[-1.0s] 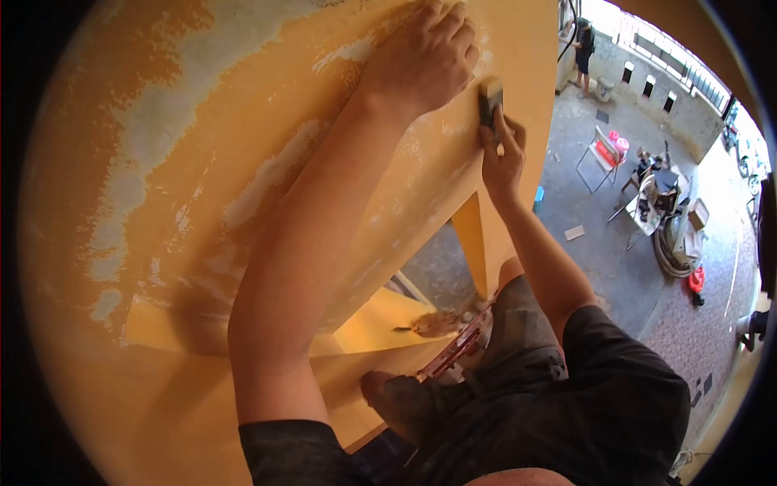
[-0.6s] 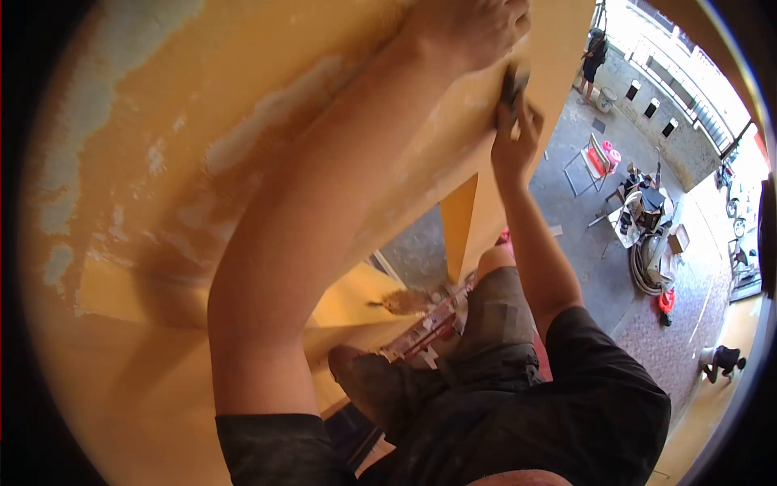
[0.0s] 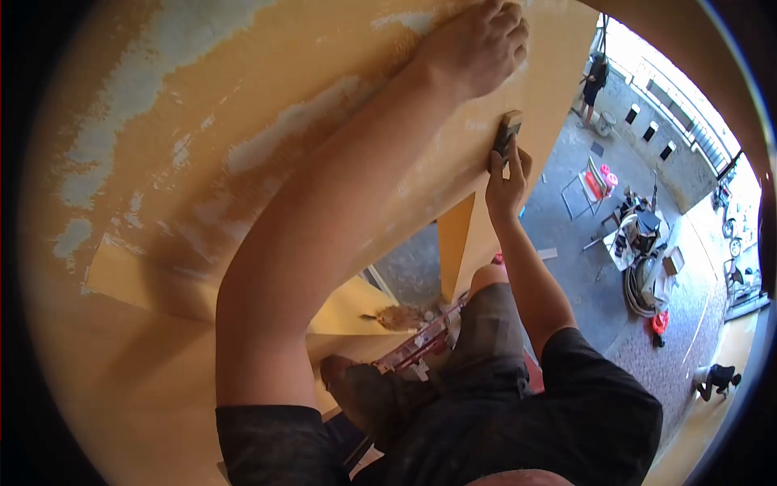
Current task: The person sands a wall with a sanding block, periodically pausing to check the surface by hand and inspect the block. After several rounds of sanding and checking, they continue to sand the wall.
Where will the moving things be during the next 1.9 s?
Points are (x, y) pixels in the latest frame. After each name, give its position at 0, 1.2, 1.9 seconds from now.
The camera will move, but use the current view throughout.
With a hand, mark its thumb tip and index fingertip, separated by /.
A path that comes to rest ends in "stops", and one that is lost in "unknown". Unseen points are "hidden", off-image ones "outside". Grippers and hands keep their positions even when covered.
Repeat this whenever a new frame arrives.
small dark-handled brush with pale bristles: (506, 135) (508, 124) (499, 152)
right hand: (497, 148)/(512, 131) (500, 143)/(514, 127) (490, 166)/(505, 152)

